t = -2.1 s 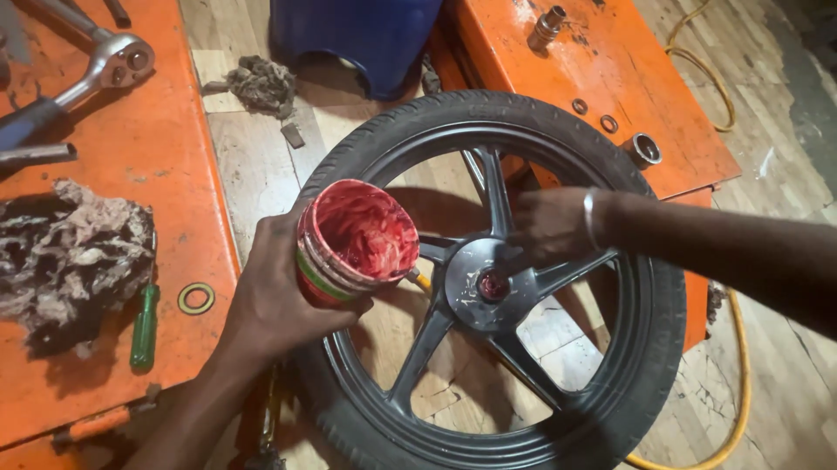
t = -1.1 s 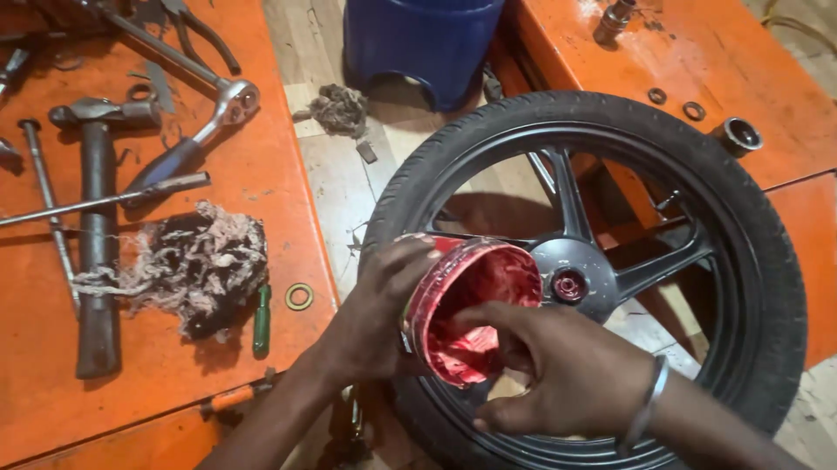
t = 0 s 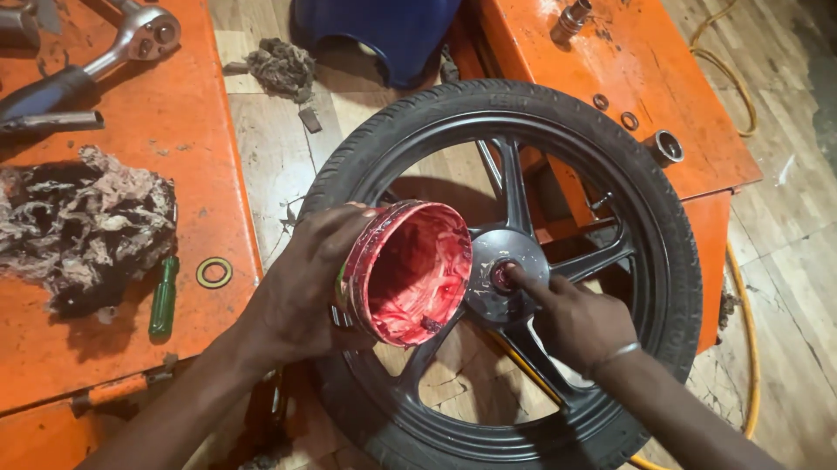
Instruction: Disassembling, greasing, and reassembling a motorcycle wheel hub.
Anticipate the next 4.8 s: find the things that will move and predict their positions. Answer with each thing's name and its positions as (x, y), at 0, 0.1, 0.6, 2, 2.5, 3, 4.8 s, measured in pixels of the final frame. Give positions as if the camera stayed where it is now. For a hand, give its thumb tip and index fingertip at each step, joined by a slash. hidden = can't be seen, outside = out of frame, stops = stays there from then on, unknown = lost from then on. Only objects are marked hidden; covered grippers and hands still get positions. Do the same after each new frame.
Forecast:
red grease tub: (405, 273) (404, 272) (402, 273) (399, 269) (395, 269) (395, 266) (9, 6)
left hand: (382, 346)/(375, 217) (380, 345)/(374, 216) (376, 337)/(369, 215) (383, 340)/(369, 212) (384, 342)/(367, 210) (384, 339)/(367, 213) (52, 67)/outside
right hand: (539, 317)/(507, 265) (548, 319)/(516, 272) (546, 321)/(514, 268) (528, 319)/(498, 280) (535, 312)/(506, 276) (488, 312)/(498, 288) (555, 355)/(528, 326)

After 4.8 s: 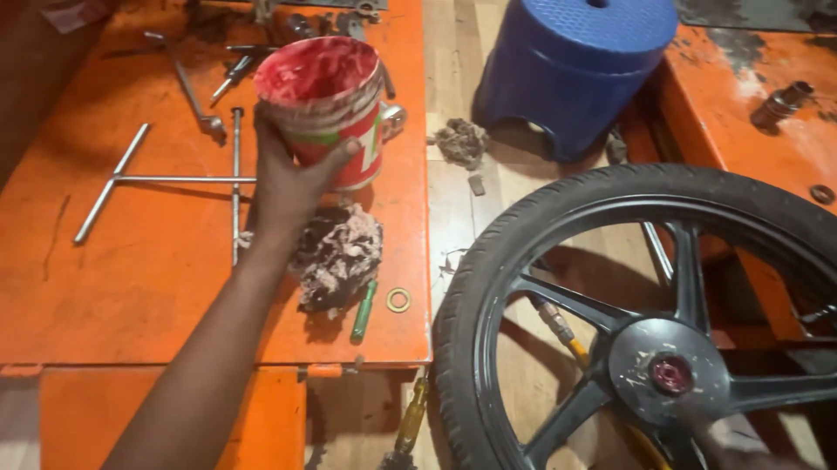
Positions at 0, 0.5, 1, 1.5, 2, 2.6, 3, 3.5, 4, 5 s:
red grease tub: (324, 111) (340, 121) stops
dirty cotton waste rag: (336, 255) (324, 288) (513, 458) (300, 228) (329, 240) stops
thin brass-coloured ring: (398, 300) (398, 300) (398, 300) (405, 287) (726, 368) (710, 341) (716, 337) (721, 330) (721, 330) (695, 333)
small green screwdriver: (365, 307) (365, 307) (365, 307) (365, 307) (365, 307) (365, 307) (365, 307) (365, 307) (365, 307) (710, 355)
left hand: (359, 151)/(281, 92) (339, 262)/(325, 251) (517, 440)/(493, 461) (325, 239)/(307, 205) (608, 352)/(604, 325) (619, 364)/(669, 339) (645, 369)/(650, 348) (657, 323)/(688, 308) (534, 331)/(536, 297) (646, 376)/(669, 329)

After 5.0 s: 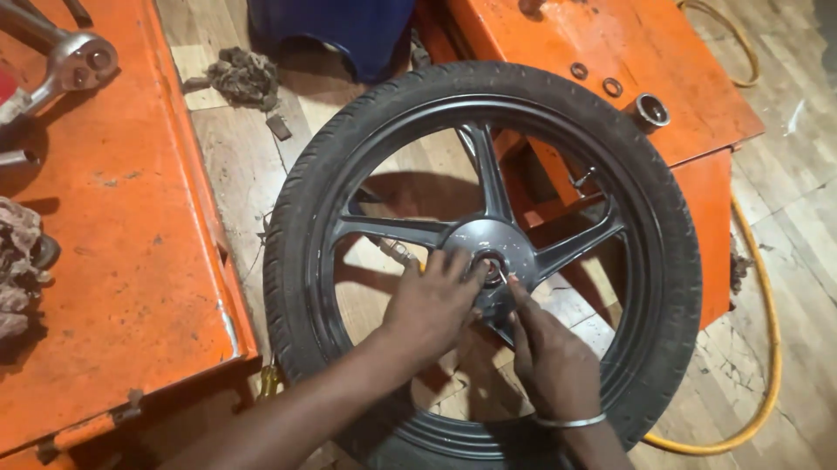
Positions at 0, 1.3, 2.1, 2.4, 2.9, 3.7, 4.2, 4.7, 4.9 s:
small green screwdriver: (509, 286) (509, 261) (507, 256) (498, 251) (500, 254) (503, 262) (504, 266) (506, 278) (500, 282)
left hand: (472, 315)/(483, 262) (464, 328)/(495, 259) (465, 327)/(497, 254) (464, 323)/(495, 251) (464, 325)/(496, 253) (462, 320)/(494, 251) (463, 321)/(496, 253) (471, 322)/(461, 213) (469, 324)/(462, 212)
right hand: (513, 324)/(514, 281) (521, 310)/(521, 275) (523, 305)/(514, 263) (529, 301)/(506, 253) (512, 297)/(511, 259) (539, 294)/(521, 268) (535, 292)/(513, 266) (540, 320)/(513, 281) (535, 318)/(511, 282)

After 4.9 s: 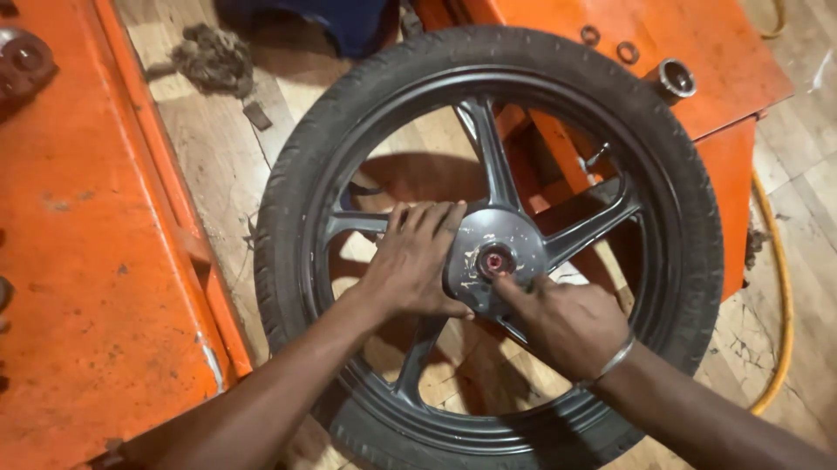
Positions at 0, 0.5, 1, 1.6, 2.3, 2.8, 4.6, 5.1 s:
small green screwdriver: (500, 277) (499, 270) (496, 259) (507, 257) (514, 264) (517, 250) hidden hidden
left hand: (465, 316)/(456, 196) (463, 311)/(454, 197) (461, 309)/(450, 195) (465, 307)/(457, 193) (461, 305)/(455, 194) (464, 302)/(457, 188) (453, 321)/(444, 226) outside
right hand: (536, 308)/(509, 270) (504, 308)/(494, 264) (510, 310)/(498, 261) (524, 284)/(516, 255) (531, 283)/(519, 262) (536, 276)/(518, 252) (533, 309)/(513, 285) unknown

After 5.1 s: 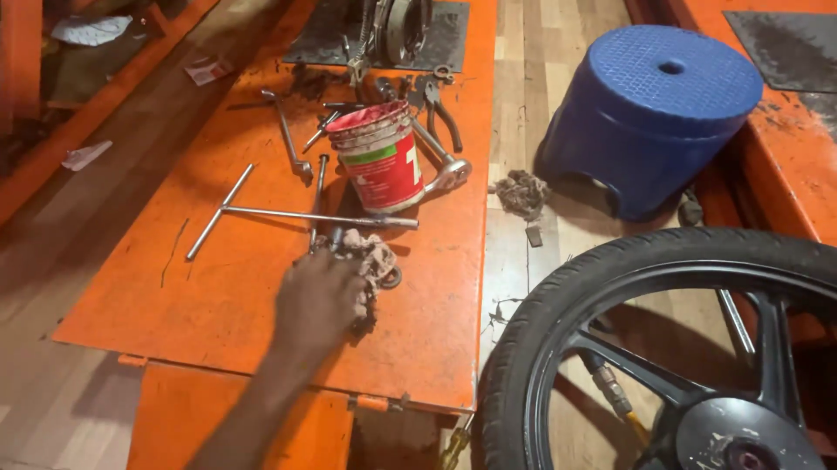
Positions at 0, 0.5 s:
dirty cotton waste rag: (360, 268) (322, 358)
left hand: (360, 280)/(351, 263) (391, 290)/(384, 269)

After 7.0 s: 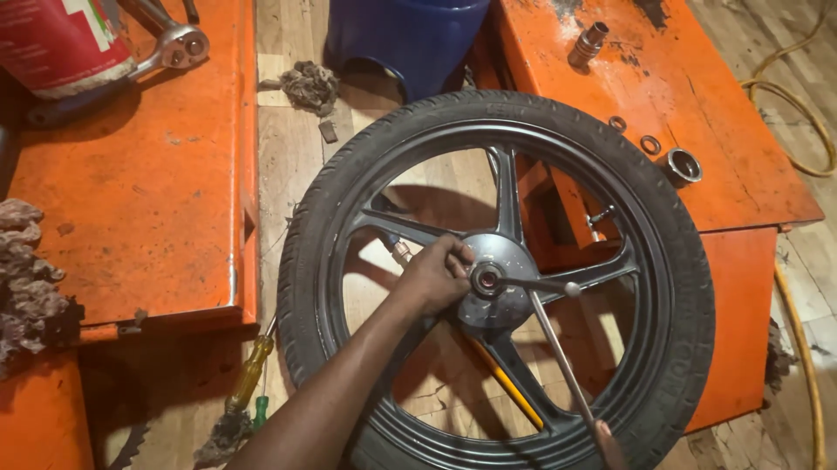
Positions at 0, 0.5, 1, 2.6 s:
dirty cotton waste rag: (26, 285) (26, 285) outside (486, 264)
steel T-handle socket wrench: hidden (503, 279) (159, 226) (159, 226)
left hand: (469, 286)/(465, 263) (236, 302)/(271, 272) outside (396, 314)/(398, 317)

